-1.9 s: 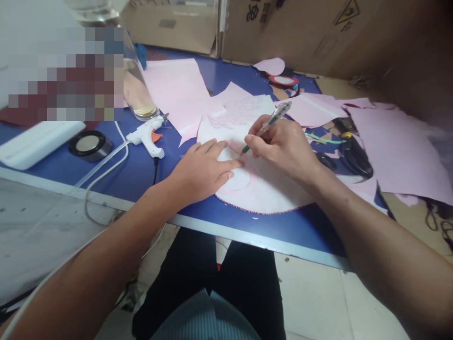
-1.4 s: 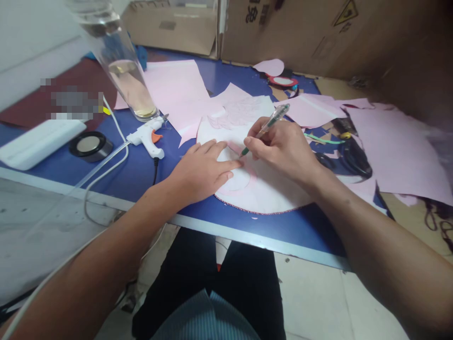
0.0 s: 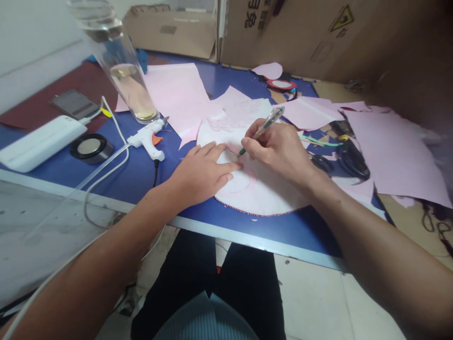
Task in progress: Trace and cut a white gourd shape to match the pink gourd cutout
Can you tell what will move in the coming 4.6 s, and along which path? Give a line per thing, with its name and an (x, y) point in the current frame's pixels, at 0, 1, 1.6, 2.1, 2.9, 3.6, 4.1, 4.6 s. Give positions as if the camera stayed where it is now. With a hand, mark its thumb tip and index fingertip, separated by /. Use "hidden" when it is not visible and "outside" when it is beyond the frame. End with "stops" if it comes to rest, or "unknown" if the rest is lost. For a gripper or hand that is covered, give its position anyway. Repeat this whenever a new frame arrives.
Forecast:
clear pen with green grip: (262, 130) (256, 130) (260, 133) (270, 141) (266, 173) stops
left hand: (228, 175)/(241, 167) (229, 175)/(241, 168) (228, 175)/(241, 167) (228, 175)/(242, 167) (227, 174)/(237, 160) (227, 170)/(241, 166) (234, 194)/(246, 186) (236, 196)/(248, 186)
right hand: (246, 143)/(249, 150) (240, 142)/(240, 148) (246, 143)/(247, 151) (249, 136)/(244, 142) (264, 176)/(249, 174) (261, 177)/(253, 179) stops

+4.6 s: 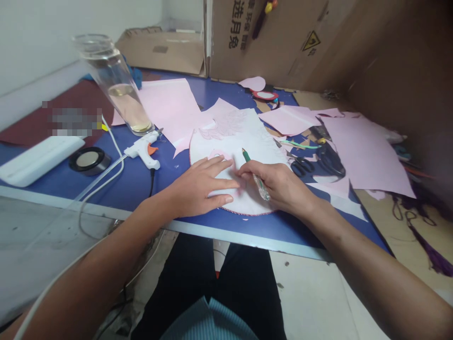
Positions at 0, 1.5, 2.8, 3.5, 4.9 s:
clear pen with green grip: (256, 175) (271, 169) (264, 169) stops
right hand: (248, 179)/(242, 181) (248, 169)/(254, 172) (245, 171)/(249, 174) stops

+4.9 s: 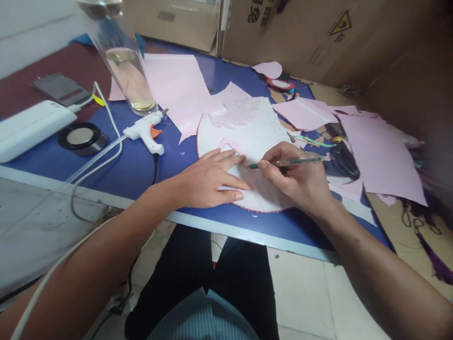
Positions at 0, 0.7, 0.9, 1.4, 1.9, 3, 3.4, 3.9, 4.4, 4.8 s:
clear pen with green grip: (285, 162) (290, 164) (290, 164) (292, 163) (292, 159) (294, 160) (295, 161) (293, 162) (296, 157) (298, 155)
right hand: (261, 164)/(264, 169) (263, 166)/(267, 172) (264, 167)/(269, 173) (266, 168)/(271, 175) (267, 164)/(272, 171) (266, 164)/(272, 171) (265, 167)/(271, 174) (266, 168)/(270, 175) (268, 164)/(272, 171) (270, 158)/(273, 166)

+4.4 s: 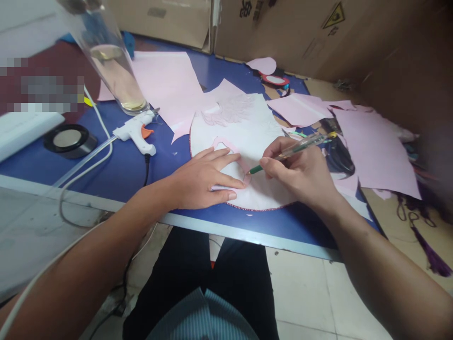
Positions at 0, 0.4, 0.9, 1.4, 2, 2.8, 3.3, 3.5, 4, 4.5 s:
clear pen with green grip: (289, 154) (291, 152) (276, 181) (275, 181) (274, 182) (298, 170) (278, 156) (275, 158) (270, 159) (271, 158)
left hand: (230, 194)/(244, 188) (229, 194)/(243, 188) (229, 194)/(244, 188) (229, 189)/(243, 181) (226, 194)/(237, 195) stops
right hand: (262, 162)/(266, 169) (263, 156)/(266, 164) (262, 181)/(251, 180) (262, 185)/(251, 182) (263, 187)/(250, 181) (273, 168)/(261, 161) (247, 166)/(250, 185) (245, 168)/(249, 185) (243, 168)/(246, 188) (245, 166)/(255, 187)

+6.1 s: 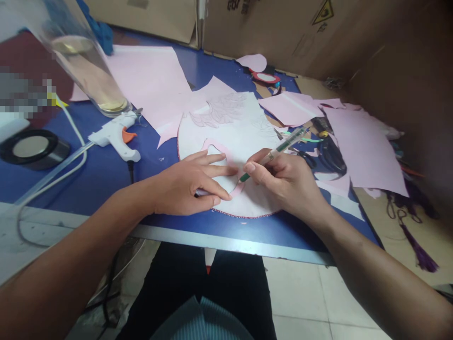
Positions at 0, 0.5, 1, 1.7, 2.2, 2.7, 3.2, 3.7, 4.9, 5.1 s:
clear pen with green grip: (274, 154) (273, 156) (277, 165) (255, 163) (234, 153) (284, 93) (291, 106) (320, 114) hidden hidden
pink gourd outline cutout: (227, 161) (227, 161) (227, 161) (213, 166) (217, 165) (258, 114) (269, 115) (263, 114) (262, 116) (262, 117)
left hand: (214, 198)/(231, 204) (214, 197)/(231, 204) (215, 194)/(234, 196) (193, 158)/(203, 146) (193, 157)/(203, 145) (188, 154)/(198, 144) stops
right hand: (241, 166)/(250, 184) (242, 165)/(249, 183) (257, 157)/(248, 156) (236, 169)/(237, 155) (236, 160)/(226, 148) (277, 104)/(278, 89) (295, 113)/(287, 93) (324, 116)/(309, 115) (266, 123)/(268, 126) (273, 121)/(272, 124)

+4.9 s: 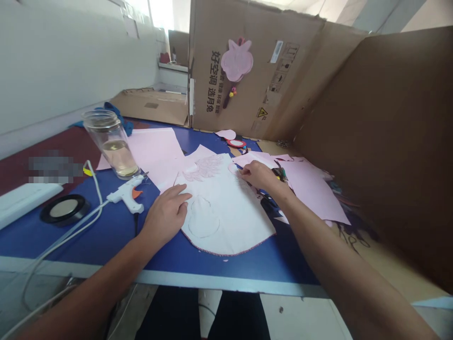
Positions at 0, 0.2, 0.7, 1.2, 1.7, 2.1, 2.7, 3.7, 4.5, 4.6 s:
left hand: (182, 202)/(192, 198) (182, 203)/(192, 198) (182, 203)/(192, 198) (181, 203)/(191, 196) (183, 203)/(192, 197) (183, 203)/(192, 197) (184, 203)/(192, 198) (184, 203)/(193, 200) (177, 197)/(185, 189) (175, 196)/(183, 189)

